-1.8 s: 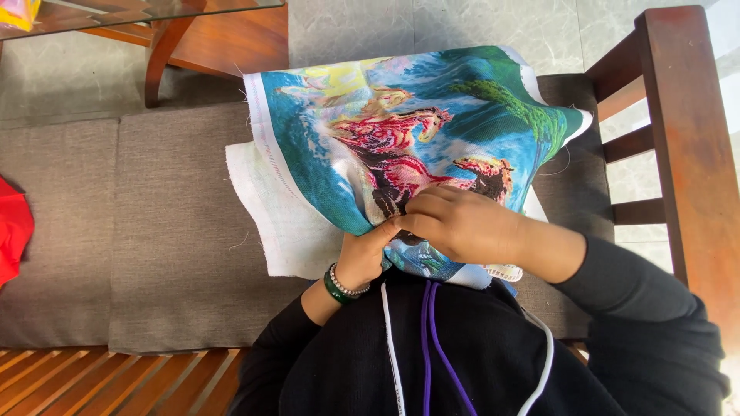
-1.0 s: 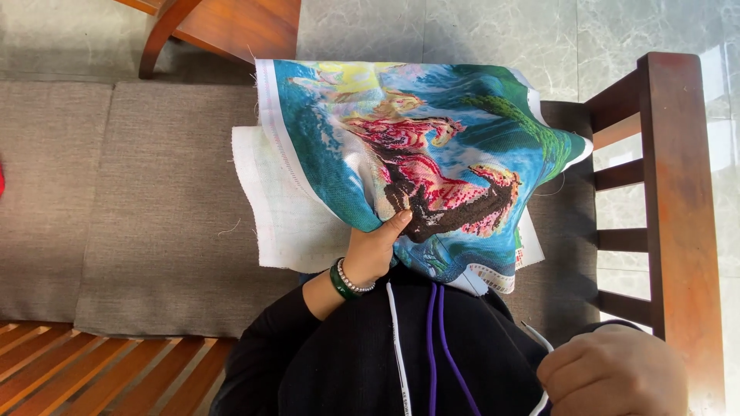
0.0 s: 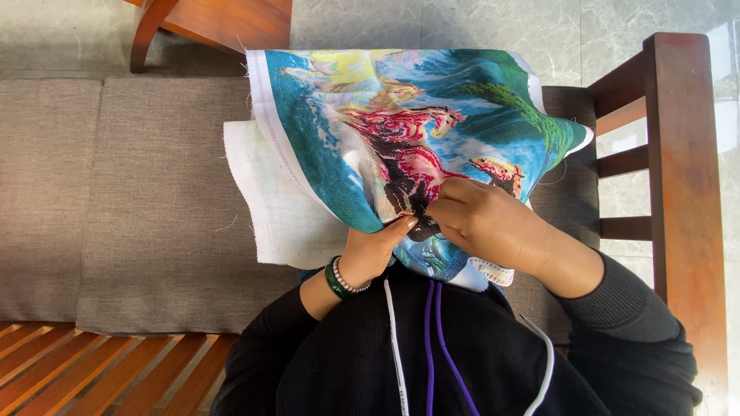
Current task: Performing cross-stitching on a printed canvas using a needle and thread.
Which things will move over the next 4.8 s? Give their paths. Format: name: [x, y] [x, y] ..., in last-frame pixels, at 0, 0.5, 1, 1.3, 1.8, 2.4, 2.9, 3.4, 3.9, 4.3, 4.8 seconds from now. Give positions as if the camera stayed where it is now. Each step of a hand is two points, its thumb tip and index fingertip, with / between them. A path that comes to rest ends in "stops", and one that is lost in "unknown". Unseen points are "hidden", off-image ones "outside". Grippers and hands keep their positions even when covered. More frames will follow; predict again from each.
needle with dark thread: [422, 213] [412, 205] [411, 210] [413, 213] [415, 213] [416, 214] [416, 215] [428, 250] [445, 301] [466, 362] [426, 206]
left hand: [415, 230]/[399, 196] [420, 234]/[410, 206] [412, 236]/[407, 212] [419, 231]/[413, 206] [419, 231]/[417, 207] [422, 228]/[419, 204] [420, 230]/[418, 205] [413, 219]/[410, 196] [396, 221]/[405, 198] [401, 217]/[406, 196] [411, 220]/[389, 181]
right hand: [440, 213]/[438, 219] [437, 198]/[430, 206] [428, 208]/[428, 213] [425, 213]/[432, 217] [424, 213]/[432, 218] [424, 215]/[432, 219] [422, 216]/[431, 219] [427, 213]/[412, 209] [447, 330]/[437, 332] outside [436, 209]/[429, 204]

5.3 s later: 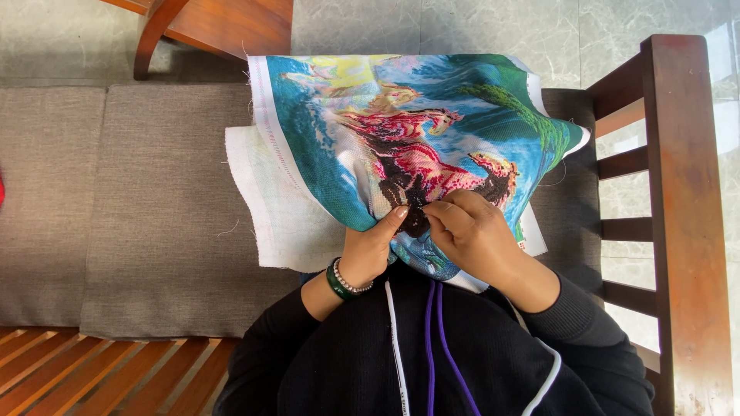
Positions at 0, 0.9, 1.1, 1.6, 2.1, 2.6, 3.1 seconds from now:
horse-print cross-stitch canvas: [410, 151] [414, 149] [418, 145] [465, 124] [474, 98] [445, 123] [411, 141]
left hand: [408, 215]/[386, 177] [388, 217]/[388, 184] [391, 210]/[398, 179] [472, 198]/[474, 173] [434, 153]/[424, 125] [396, 156]/[389, 138] [345, 179]/[342, 172]
right hand: [434, 211]/[425, 210] [413, 201]/[412, 187] [439, 295]/[433, 275] [456, 225]/[456, 217] [499, 285]/[470, 252] [513, 285]/[499, 282] [467, 286]/[466, 276]

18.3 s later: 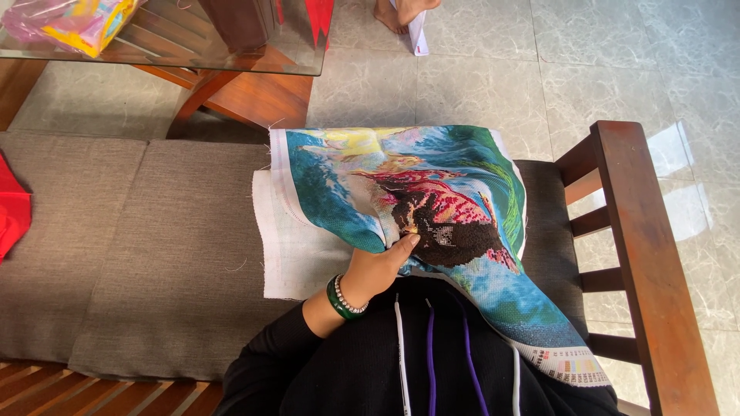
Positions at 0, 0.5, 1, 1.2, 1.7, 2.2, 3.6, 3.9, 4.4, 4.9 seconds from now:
needle with dark thread: hidden hidden hidden hidden [446, 237] [500, 229] [437, 239] [433, 239] stops
left hand: [414, 249]/[410, 235] [424, 240]/[418, 220] [418, 229]/[421, 217] [436, 239]/[436, 235] [442, 246]/[441, 225] [443, 251]/[435, 226] [428, 242]/[416, 215] [426, 237]/[417, 212] [432, 243]/[426, 220] [420, 235]/[416, 214]

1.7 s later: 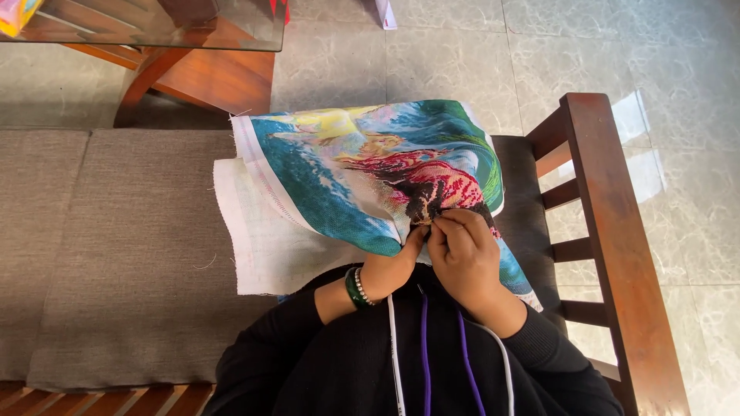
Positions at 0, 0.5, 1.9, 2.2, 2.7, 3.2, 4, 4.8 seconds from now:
needle with dark thread: [430, 221] [485, 210] [420, 223] [416, 224] stops
left hand: [426, 230]/[424, 208] [427, 234]/[416, 209] [412, 227]/[397, 199] [409, 222]/[398, 196] [416, 228]/[408, 204] [404, 221]/[398, 199] [410, 224]/[401, 196] [408, 235]/[402, 203]
right hand: [438, 219]/[438, 216] [506, 209]/[504, 210] [430, 230]/[430, 224] [428, 230]/[423, 224] [429, 228]/[422, 225] [426, 222]/[420, 223] [422, 225]/[419, 229] [423, 222]/[419, 221]

